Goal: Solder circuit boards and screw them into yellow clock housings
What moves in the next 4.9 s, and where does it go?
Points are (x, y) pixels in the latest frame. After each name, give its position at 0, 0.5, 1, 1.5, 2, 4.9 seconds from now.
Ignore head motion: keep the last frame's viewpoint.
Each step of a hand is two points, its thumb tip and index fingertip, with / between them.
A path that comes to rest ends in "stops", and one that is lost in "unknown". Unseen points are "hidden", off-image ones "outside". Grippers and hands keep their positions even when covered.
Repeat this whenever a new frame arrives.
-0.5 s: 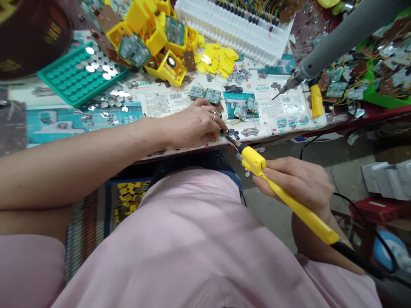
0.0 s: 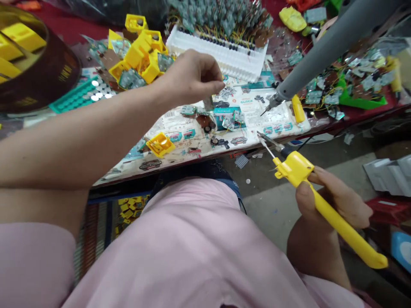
yellow soldering iron: (252, 170) (246, 154) (241, 138) (233, 129) (230, 124) (220, 176)
brown-backed circuit board: (208, 102) (214, 104) (220, 107) stops
small round black buzzer: hidden (214, 140) (214, 140) (216, 141) (210, 141) (185, 135)
left hand: (219, 87)/(217, 89) (224, 96)/(228, 90) (172, 134)/(177, 136) (209, 132)/(210, 134) (97, 108)/(104, 112) (178, 143)/(177, 146)

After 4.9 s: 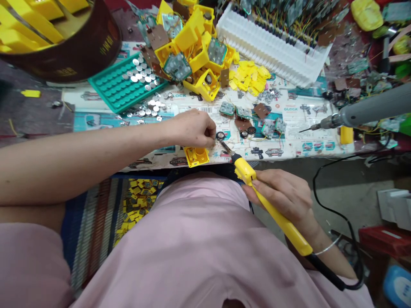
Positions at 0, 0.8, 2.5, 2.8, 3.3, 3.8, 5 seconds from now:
yellow soldering iron: (260, 192) (261, 192) (281, 189) (277, 189) (285, 185) (284, 172) (247, 125)
small round black buzzer: (220, 135) (220, 135) (220, 135) (220, 135) (221, 137) (222, 137) (229, 137)
left hand: (211, 142)/(208, 144) (211, 143)/(209, 144) (210, 143)/(209, 143) (211, 143)/(209, 142) (210, 141)/(214, 141) (217, 137)/(216, 138) (212, 138)/(218, 138)
right hand: (247, 186)/(252, 187) (247, 187)/(253, 190) (265, 183)/(274, 176) (265, 181)/(270, 175) (270, 176)/(282, 165) (264, 181)/(285, 153) (231, 141)/(229, 131)

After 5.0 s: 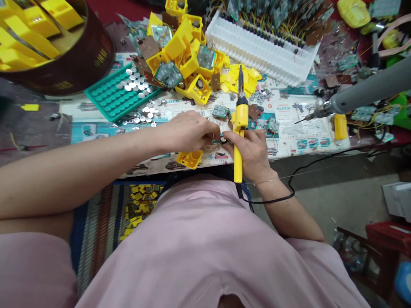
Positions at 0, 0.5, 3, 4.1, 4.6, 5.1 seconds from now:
yellow soldering iron: (240, 127) (240, 126) (285, 191) (306, 182) (326, 160) (337, 148)
green circuit board: (209, 139) (205, 139) (210, 142) (195, 136) stops
left hand: (207, 140)/(214, 140) (207, 133)/(210, 135) (216, 145)/(212, 148) (129, 94)/(145, 100) (166, 142)/(170, 142) (164, 145)/(169, 148)
right hand: (225, 142)/(222, 134) (225, 141)/(221, 132) (270, 196)/(285, 173) (292, 180)/(323, 160) unknown

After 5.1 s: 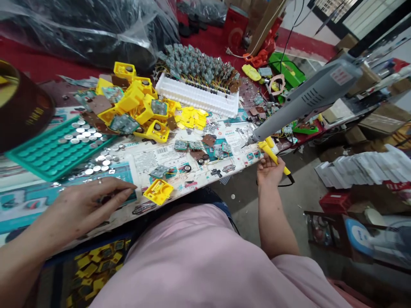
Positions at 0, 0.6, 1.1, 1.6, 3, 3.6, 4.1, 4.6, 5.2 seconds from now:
yellow soldering iron: (271, 154) (270, 147) (258, 153) stops
small round black buzzer: (187, 168) (187, 168) (180, 175) (171, 184) (176, 184) (176, 183) (176, 182) (173, 185) (172, 186)
yellow clock housing: (158, 192) (158, 192) (159, 193) (167, 189) (169, 189) (168, 189) (170, 189) stops
left hand: (127, 190)/(135, 191) (141, 192)/(146, 191) (153, 201)/(154, 186) (163, 197)/(162, 195) stops
right hand: (278, 155)/(270, 155) (273, 148)/(261, 154) (194, 174)/(185, 171) (173, 186)/(175, 183) (178, 184)/(183, 183) (180, 184)/(181, 182) (177, 181)/(179, 183) (177, 180)/(179, 179) (167, 185)/(178, 177)

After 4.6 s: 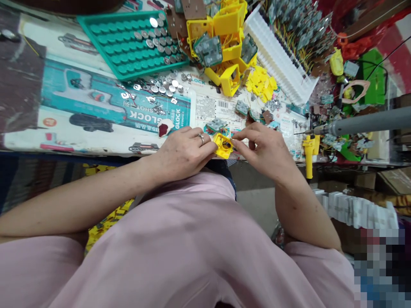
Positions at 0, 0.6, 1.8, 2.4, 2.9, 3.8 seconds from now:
small round black buzzer: (227, 145) (234, 144) (237, 146) (228, 142) stops
left hand: (216, 151)/(209, 150) (215, 151)/(210, 149) (227, 136)/(228, 137) (222, 137)/(221, 137) (218, 146)/(228, 126) (210, 127)/(209, 123)
right hand: (232, 141)/(231, 141) (234, 141)/(236, 138) (237, 148)/(235, 141) (231, 140)/(227, 138) (230, 141)/(227, 141) (236, 131)/(233, 125)

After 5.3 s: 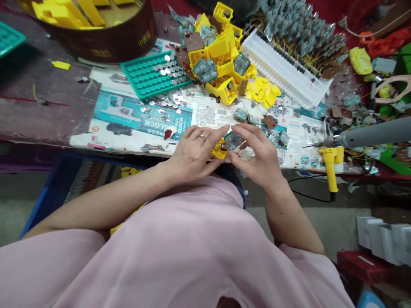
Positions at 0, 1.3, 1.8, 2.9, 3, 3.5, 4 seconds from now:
green circuit board: (234, 140) (220, 137) (217, 135) (215, 139) stops
yellow clock housing: (220, 149) (216, 144) (212, 141) (210, 144) (210, 145) (214, 143) (216, 143)
left hand: (221, 160)/(228, 126) (206, 149)/(215, 144) (206, 150)/(211, 146) (203, 153)/(211, 150) (204, 152)/(210, 147) (205, 150)/(212, 143) (205, 149)/(213, 143)
right hand: (233, 151)/(228, 130) (225, 146)/(220, 137) (222, 147)/(219, 140) (220, 150)/(215, 146) (220, 151)/(214, 146) (220, 151)/(215, 146) (218, 148)/(214, 148)

